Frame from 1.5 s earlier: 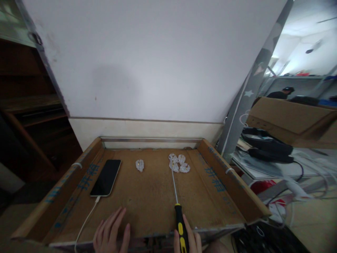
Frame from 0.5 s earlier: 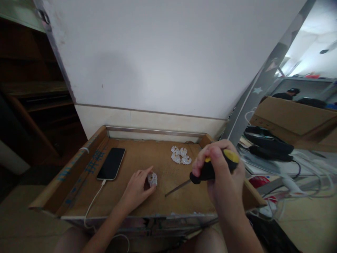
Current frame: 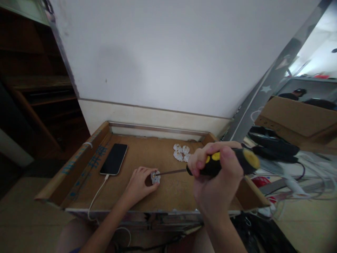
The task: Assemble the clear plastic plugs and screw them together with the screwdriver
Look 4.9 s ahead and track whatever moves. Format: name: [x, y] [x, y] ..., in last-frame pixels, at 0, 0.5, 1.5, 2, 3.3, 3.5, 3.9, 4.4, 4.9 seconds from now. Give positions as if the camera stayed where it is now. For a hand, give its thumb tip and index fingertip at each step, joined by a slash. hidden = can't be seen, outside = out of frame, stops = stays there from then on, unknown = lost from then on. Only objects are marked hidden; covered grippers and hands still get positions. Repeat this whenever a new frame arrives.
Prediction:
black and yellow screwdriver: [203, 167] [183, 148] [173, 142] [174, 145] [174, 146] [176, 146] [172, 145] [177, 146] [175, 146]
right hand: [221, 143]/[215, 154] [189, 122]/[188, 133] [171, 124]/[174, 123] [175, 141]/[163, 125] [172, 135]/[167, 127] [175, 137]/[169, 126] [175, 139]/[166, 128] [177, 139]/[169, 128] [175, 140]/[168, 127]

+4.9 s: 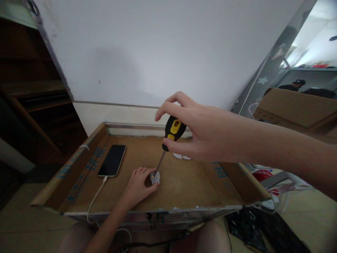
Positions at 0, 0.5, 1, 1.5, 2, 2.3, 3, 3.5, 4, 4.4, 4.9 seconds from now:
right hand: [166, 137]/[159, 124] [167, 140]/[155, 125] [171, 135]/[157, 120] [168, 136]/[158, 125] [170, 136]/[158, 122] [170, 136]/[158, 121] [172, 139]/[157, 123] [173, 137]/[159, 127] [178, 141]/[162, 132] [173, 143]/[159, 132] [177, 144]/[162, 137]

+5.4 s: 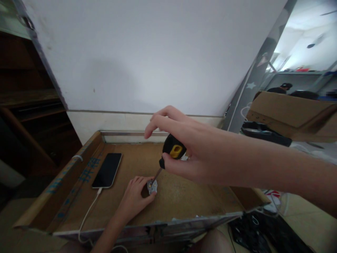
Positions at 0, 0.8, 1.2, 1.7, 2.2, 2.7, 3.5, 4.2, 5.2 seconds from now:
black and yellow screwdriver: [165, 160] [160, 160] [163, 157] [158, 154] [165, 152] [164, 155] [164, 157] [171, 150] [186, 184]
left hand: [153, 191]/[154, 179] [153, 191]/[153, 180] [153, 191]/[154, 179] [153, 191]/[153, 180] [152, 191]/[154, 179] [153, 192]/[153, 180] [152, 191]/[153, 180] [154, 190]/[153, 178] [143, 173]/[147, 171]
right hand: [161, 152]/[148, 138] [165, 157]/[152, 152] [164, 148]/[156, 140] [162, 151]/[151, 136] [168, 142]/[162, 132] [160, 147]/[160, 136] [161, 149]/[152, 141] [172, 142]/[164, 133] [196, 199]/[202, 198]

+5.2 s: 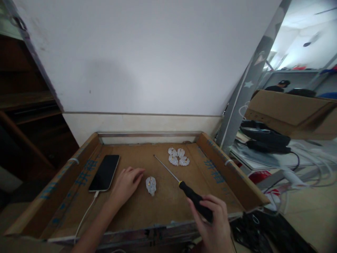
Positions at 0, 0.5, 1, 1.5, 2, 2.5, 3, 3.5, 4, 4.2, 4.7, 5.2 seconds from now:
clear plastic plug cover: hidden hidden [154, 179] [157, 166] [155, 163] [158, 163] [160, 164] [159, 163] [155, 163] [154, 163] [153, 165] [153, 166]
left hand: [141, 176]/[144, 173] [144, 188]/[145, 174] [152, 194]/[153, 170] [150, 175]/[152, 161] [145, 164]/[148, 160] [147, 165]/[148, 164] [145, 167]/[145, 166] [143, 167]/[145, 165] [144, 164]/[146, 162] [146, 165]/[149, 163] stops
right hand: [194, 203]/[200, 202] [185, 193]/[185, 187] [152, 183]/[151, 178] [155, 166]/[157, 159] [153, 165]/[154, 161] [150, 164]/[150, 162] [160, 158]/[161, 157] [159, 159]/[161, 158] [156, 159]/[156, 156] [155, 159]/[155, 157] stops

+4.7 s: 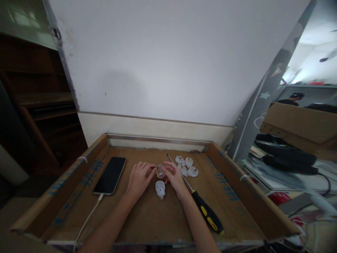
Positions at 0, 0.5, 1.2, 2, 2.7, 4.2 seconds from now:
clear plastic plug cover: [161, 171] [160, 173] [168, 168] [164, 169] [163, 172] [165, 168]
right hand: [162, 166]/[162, 163] [162, 167]/[161, 164] [169, 163]/[169, 162] [165, 165]/[165, 162] stops

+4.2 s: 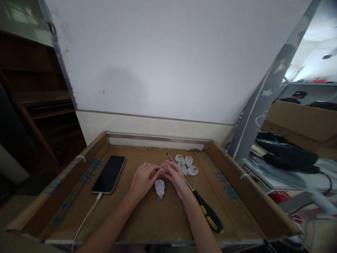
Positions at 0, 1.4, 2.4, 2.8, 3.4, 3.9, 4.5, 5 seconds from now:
white plastic plug base: [160, 188] [160, 188] [160, 188] [160, 188] [160, 188] [159, 181] [156, 171] [157, 172]
left hand: [160, 170]/[160, 170] [161, 172]/[161, 171] [162, 174]/[163, 170] [160, 172]/[163, 166] [163, 182]/[163, 169] [161, 194]/[159, 176] [157, 177]/[157, 163] [159, 179]/[159, 165]
right hand: [166, 165]/[165, 161] [165, 164]/[163, 162] [164, 163]/[163, 161] [166, 165]/[163, 159] [168, 162]/[165, 160] [168, 162]/[168, 160] [161, 167]/[163, 169] [162, 168]/[163, 169]

